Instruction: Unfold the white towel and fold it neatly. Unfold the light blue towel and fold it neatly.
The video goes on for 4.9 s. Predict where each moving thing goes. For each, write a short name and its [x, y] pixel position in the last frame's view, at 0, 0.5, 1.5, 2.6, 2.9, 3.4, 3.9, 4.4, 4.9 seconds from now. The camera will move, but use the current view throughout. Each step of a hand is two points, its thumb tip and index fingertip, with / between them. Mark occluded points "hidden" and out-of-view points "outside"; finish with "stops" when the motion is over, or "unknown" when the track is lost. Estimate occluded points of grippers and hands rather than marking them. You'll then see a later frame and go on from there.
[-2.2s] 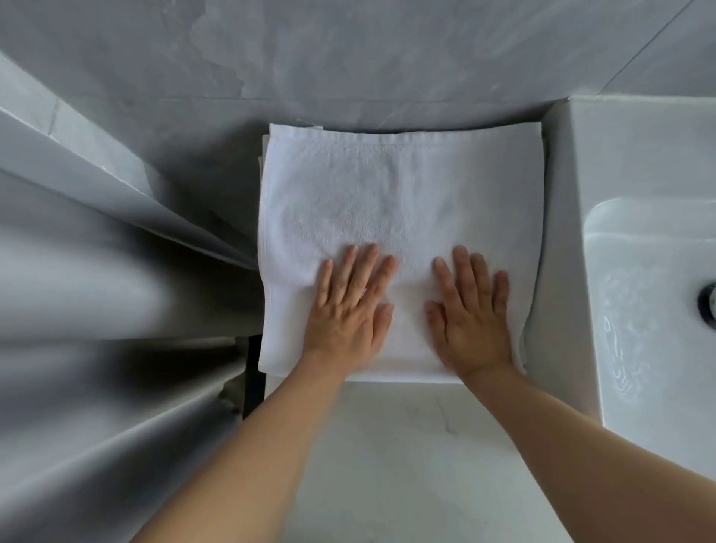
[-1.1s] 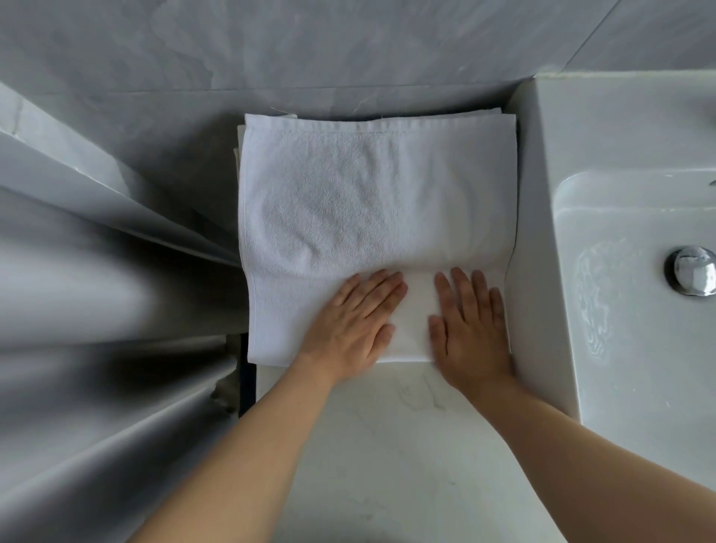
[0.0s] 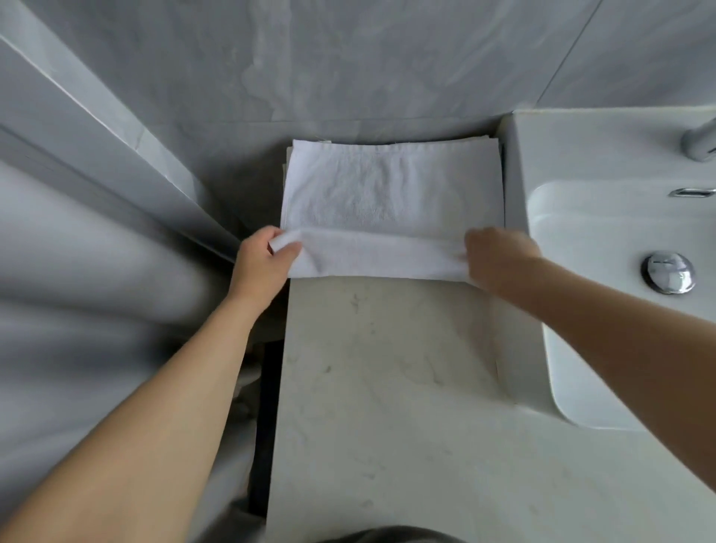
white hand towel: [392, 213] [396, 191] [397, 192] [389, 192] stops
left hand: [298, 240]/[297, 242] [297, 147]/[296, 148] [395, 196]/[384, 160] [415, 257]/[404, 223] [541, 297]/[531, 257] outside outside outside outside
right hand: [486, 255]/[477, 247] [507, 149]/[502, 139] [423, 191]/[434, 157] [489, 272]/[499, 227] [629, 326]/[648, 276] outside outside outside outside

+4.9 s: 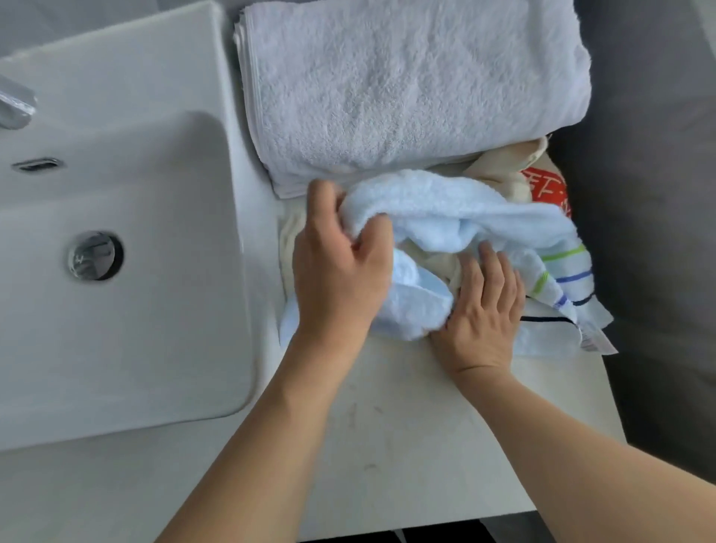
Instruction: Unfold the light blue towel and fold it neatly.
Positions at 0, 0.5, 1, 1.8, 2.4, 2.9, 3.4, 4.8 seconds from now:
light blue striped towel: [453, 218] [462, 229] [448, 236] [442, 282] [214, 413] outside outside outside
left hand: [365, 218]/[350, 213] [384, 292]/[376, 278] [384, 297]/[375, 276] [388, 291]/[378, 270] [36, 485]/[9, 485] outside outside outside
right hand: [439, 288]/[473, 251] [438, 286]/[478, 263] [440, 264]/[510, 211] [473, 320]/[485, 290] [353, 440]/[375, 425] outside outside outside

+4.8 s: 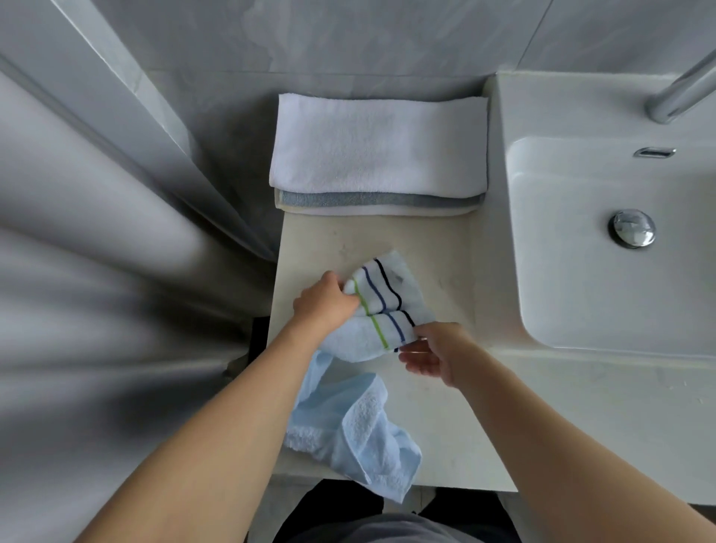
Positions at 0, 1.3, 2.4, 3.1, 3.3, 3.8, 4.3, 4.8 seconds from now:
light blue striped towel: [347, 375] [380, 231] [384, 220] [382, 226] [378, 224] [378, 229] [379, 241] [377, 240]
left hand: [354, 298]/[344, 296] [261, 113]/[270, 106] [281, 209]/[283, 200] [344, 205]/[341, 212] [317, 204]/[325, 199] [322, 275]/[320, 277] [321, 290]/[324, 289] [329, 323]/[341, 329]
right hand: [413, 333]/[408, 342] [529, 93]/[526, 91] [431, 238]/[452, 223] [430, 279]/[426, 282] [453, 271]/[447, 272] [460, 278]/[471, 279] [416, 335]/[415, 332] [432, 353]/[426, 342]

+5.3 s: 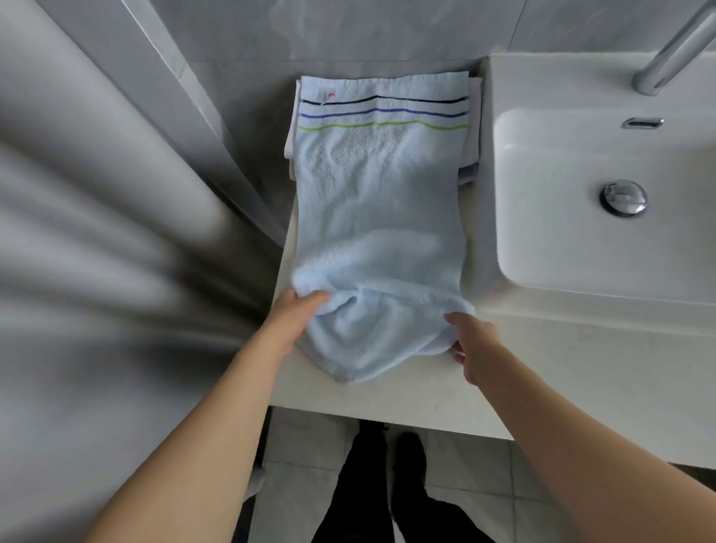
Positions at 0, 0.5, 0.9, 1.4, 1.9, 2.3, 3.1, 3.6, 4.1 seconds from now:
light blue striped towel: [380, 224] [379, 238] [375, 262] [379, 255] [379, 255] [389, 218] [383, 217] [389, 242] [390, 246]
left hand: [326, 291]/[316, 296] [324, 339]/[304, 332] [271, 375]/[266, 371] [318, 337]/[317, 311] [348, 155]/[341, 131] [387, 116]/[386, 93] [343, 113]/[323, 89] [366, 226]/[365, 198] [367, 226]/[366, 194]
right hand: [443, 318]/[450, 324] [418, 362]/[427, 348] [456, 395]/[449, 396] [434, 340]/[437, 314] [422, 162]/[428, 133] [415, 108]/[427, 83] [423, 118]/[440, 91] [389, 223]/[385, 203] [391, 224]/[393, 200]

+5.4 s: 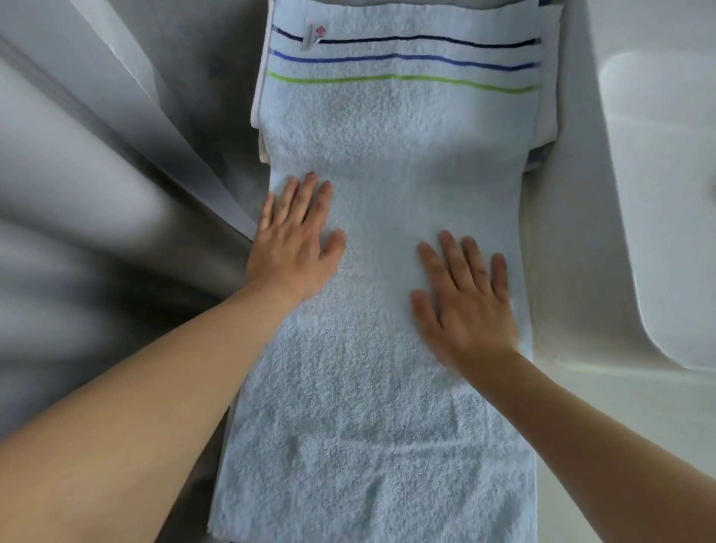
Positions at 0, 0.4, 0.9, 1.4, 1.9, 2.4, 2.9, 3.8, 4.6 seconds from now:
light blue striped towel: [392, 269] [391, 277] [390, 274] [392, 274] [391, 272] [389, 263] [399, 287] [404, 173] [406, 164]
left hand: [337, 228]/[322, 179] [358, 254]/[336, 205] [342, 342]/[324, 285] [341, 342]/[321, 286] [321, 478]/[296, 404] [240, 538]/[236, 511] outside/[221, 533] [222, 45]/[226, 104] outside
right hand: [419, 288]/[428, 240] [418, 286]/[428, 237] [424, 329]/[433, 277] [433, 408]/[454, 345] [464, 457]/[479, 389] outside outside [612, 58]/[609, 105] outside/[540, 4]

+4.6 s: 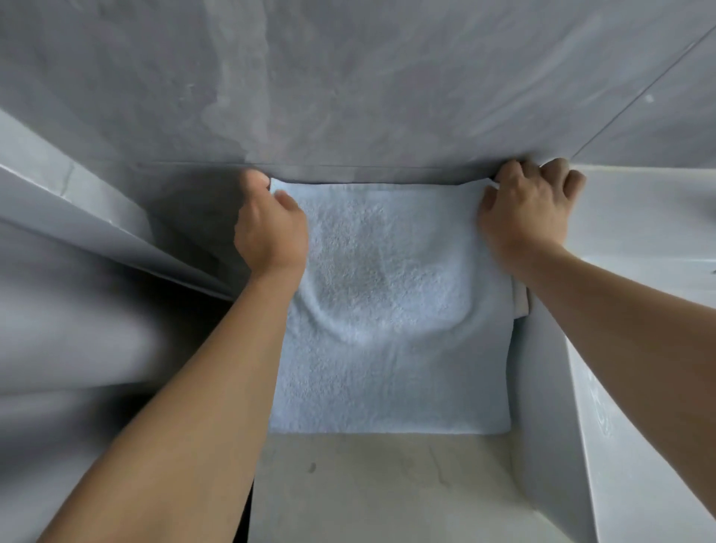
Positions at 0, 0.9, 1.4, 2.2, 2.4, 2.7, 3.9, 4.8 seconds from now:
light blue striped towel: [394, 308] [391, 304] [384, 307] [388, 297] [389, 294] [388, 294] [395, 284] [390, 253]
left hand: [273, 195]/[265, 187] [364, 187]/[358, 186] [348, 241]/[335, 196] [390, 387]/[387, 344] [388, 385]/[382, 340] [329, 395]/[314, 342] [254, 260]/[262, 273] [287, 201]/[279, 205]
right hand: [500, 189]/[507, 188] [441, 222]/[450, 198] [423, 240]/[434, 201] [410, 385]/[417, 344] [413, 380]/[418, 339] [442, 384]/[452, 342] [556, 250]/[531, 244] [480, 225]/[493, 175]

